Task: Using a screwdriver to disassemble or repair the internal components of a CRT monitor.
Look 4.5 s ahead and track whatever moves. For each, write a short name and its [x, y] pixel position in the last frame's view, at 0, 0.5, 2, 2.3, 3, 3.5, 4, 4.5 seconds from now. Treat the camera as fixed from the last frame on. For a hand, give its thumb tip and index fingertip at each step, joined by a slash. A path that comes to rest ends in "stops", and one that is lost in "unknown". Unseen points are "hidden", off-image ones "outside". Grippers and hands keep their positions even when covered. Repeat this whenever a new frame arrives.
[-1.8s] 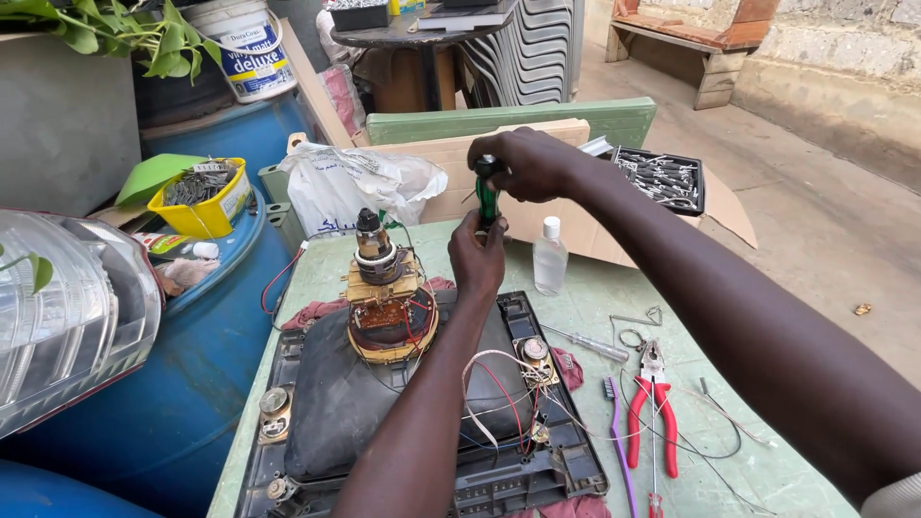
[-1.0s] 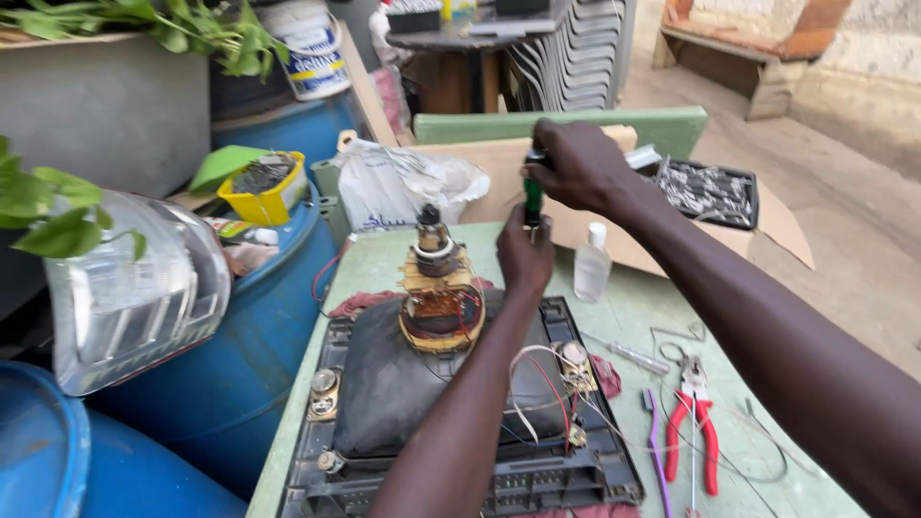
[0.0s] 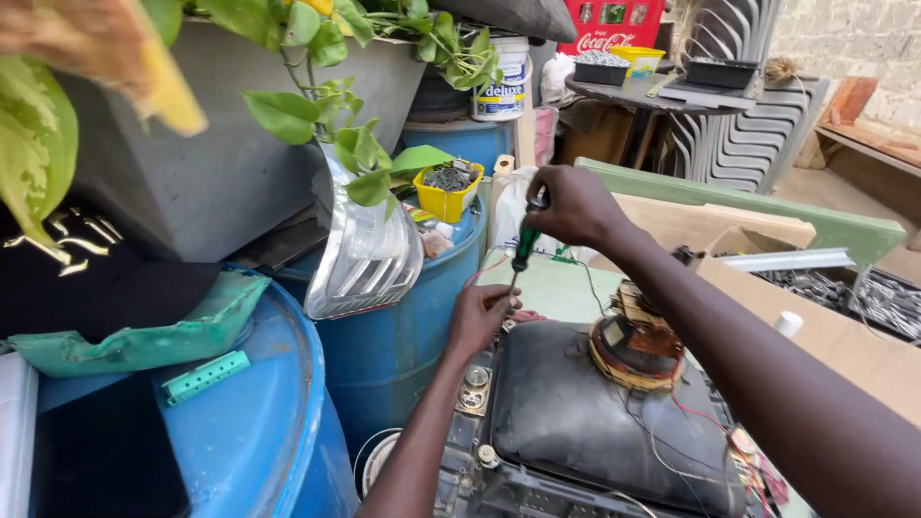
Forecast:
green and black handled screwdriver: [522, 253] [534, 248] [537, 256] [540, 258] stops
left hand: [515, 296]/[519, 285] [520, 304]/[527, 292] [522, 311]/[530, 301] [522, 312]/[531, 304] stops
right hand: [525, 216]/[533, 197] [540, 218]/[542, 204] [552, 216]/[553, 216] [541, 206]/[570, 220] [542, 219]/[550, 220] [537, 216]/[556, 219] [537, 212]/[567, 224] [544, 212]/[567, 216]

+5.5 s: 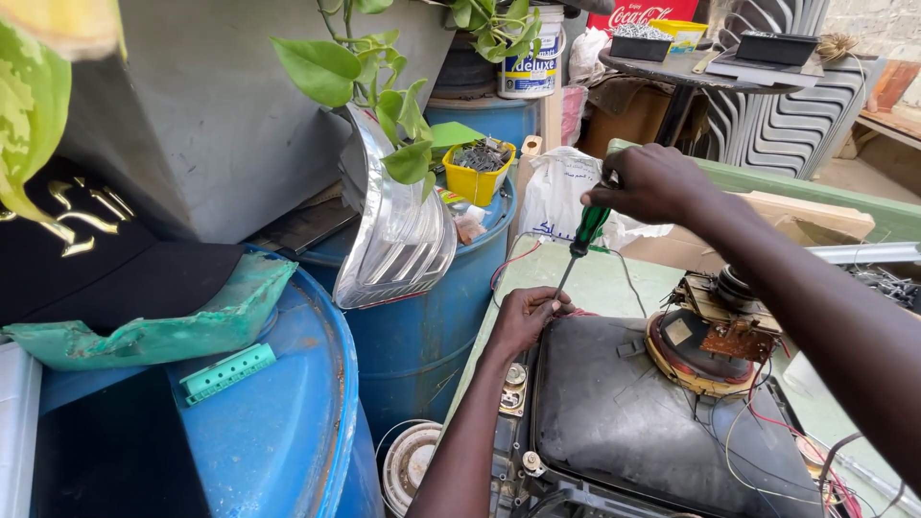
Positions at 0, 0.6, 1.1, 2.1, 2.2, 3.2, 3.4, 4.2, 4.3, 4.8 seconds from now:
green and black handled screwdriver: [583, 240] [582, 236] [588, 242] [570, 237] [570, 240] [559, 241] [570, 242] stops
right hand: [594, 190]/[603, 185] [604, 196]/[609, 182] [592, 186]/[629, 201] [575, 196]/[581, 185] [573, 193]/[599, 195] [548, 199]/[570, 197] [574, 190]/[594, 198] [562, 198]/[582, 204] [552, 197]/[575, 203] [558, 194]/[559, 206]

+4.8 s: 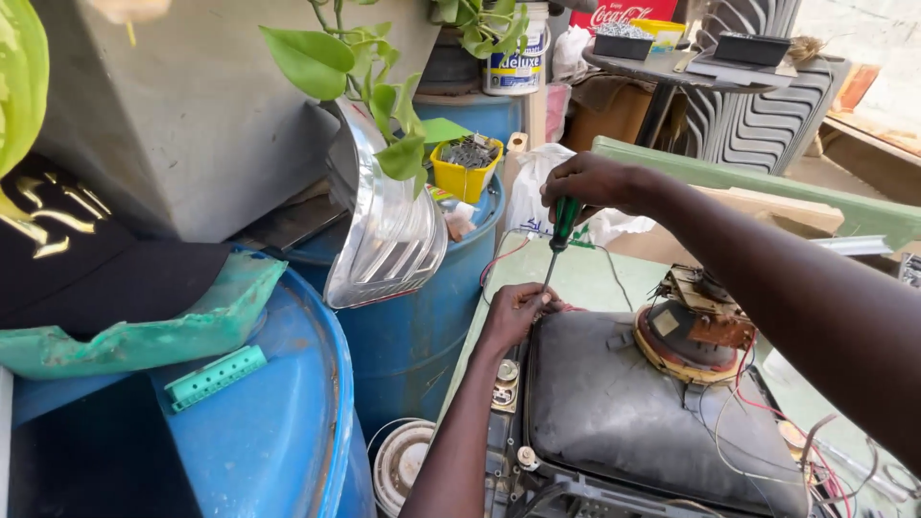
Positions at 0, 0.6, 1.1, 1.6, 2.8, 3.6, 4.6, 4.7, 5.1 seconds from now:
right hand: [547, 192]/[548, 204] [548, 155]/[546, 173] [561, 170]/[538, 162] [567, 160]/[562, 160] [568, 168]/[558, 171] [530, 175]/[538, 192] [546, 166]/[557, 196] [551, 167]/[563, 196] [565, 166]/[575, 188]

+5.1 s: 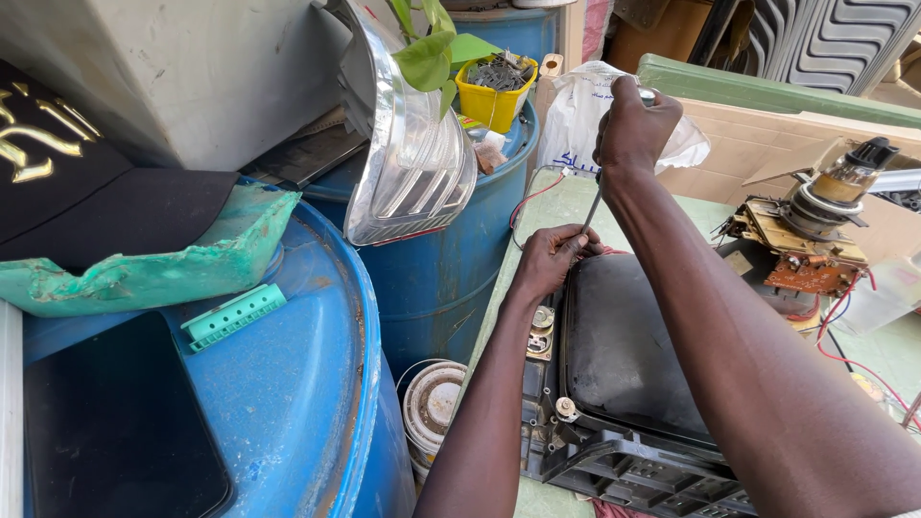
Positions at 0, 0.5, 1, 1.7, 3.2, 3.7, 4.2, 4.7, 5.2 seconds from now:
green and black handled screwdriver: [600, 178] [635, 160] [625, 309] [631, 312] [623, 293] [613, 292] [634, 287] [602, 302] [610, 294]
left hand: [585, 238]/[597, 244] [595, 240]/[608, 229] [592, 400]/[598, 376] [586, 394]/[595, 374] [597, 362]/[599, 330] [601, 331]/[629, 336] [603, 342]/[638, 360] [590, 344]/[622, 362] [590, 336]/[629, 356]
right hand: [615, 89]/[626, 115] [647, 30]/[671, 76] [640, 208]/[636, 231] [658, 205]/[647, 235] unknown

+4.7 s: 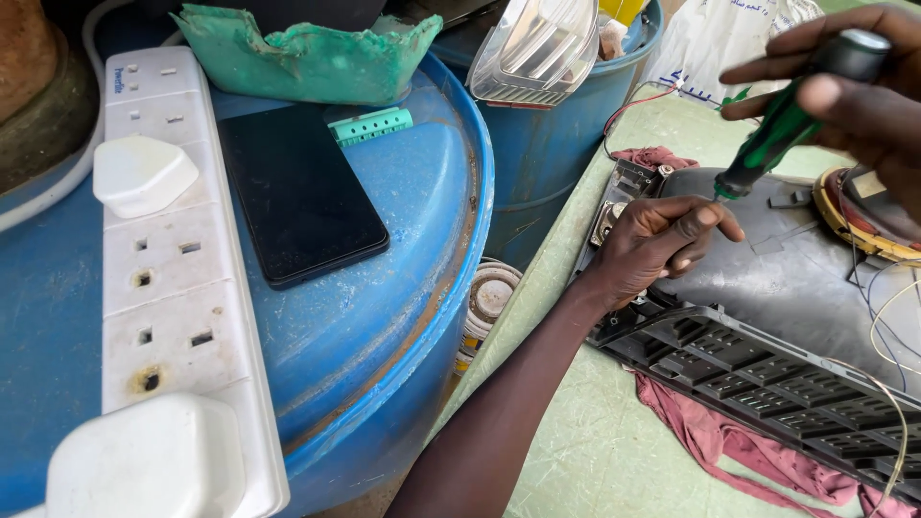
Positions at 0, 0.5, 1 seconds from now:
green and black handled screwdriver: [740, 177] [753, 169] [768, 163]
left hand: [714, 217]/[739, 241] [713, 212]/[743, 241] [811, 183]/[788, 121]
right hand: [799, 86]/[795, 49] [804, 91]/[822, 25] [775, 98]/[819, 47]

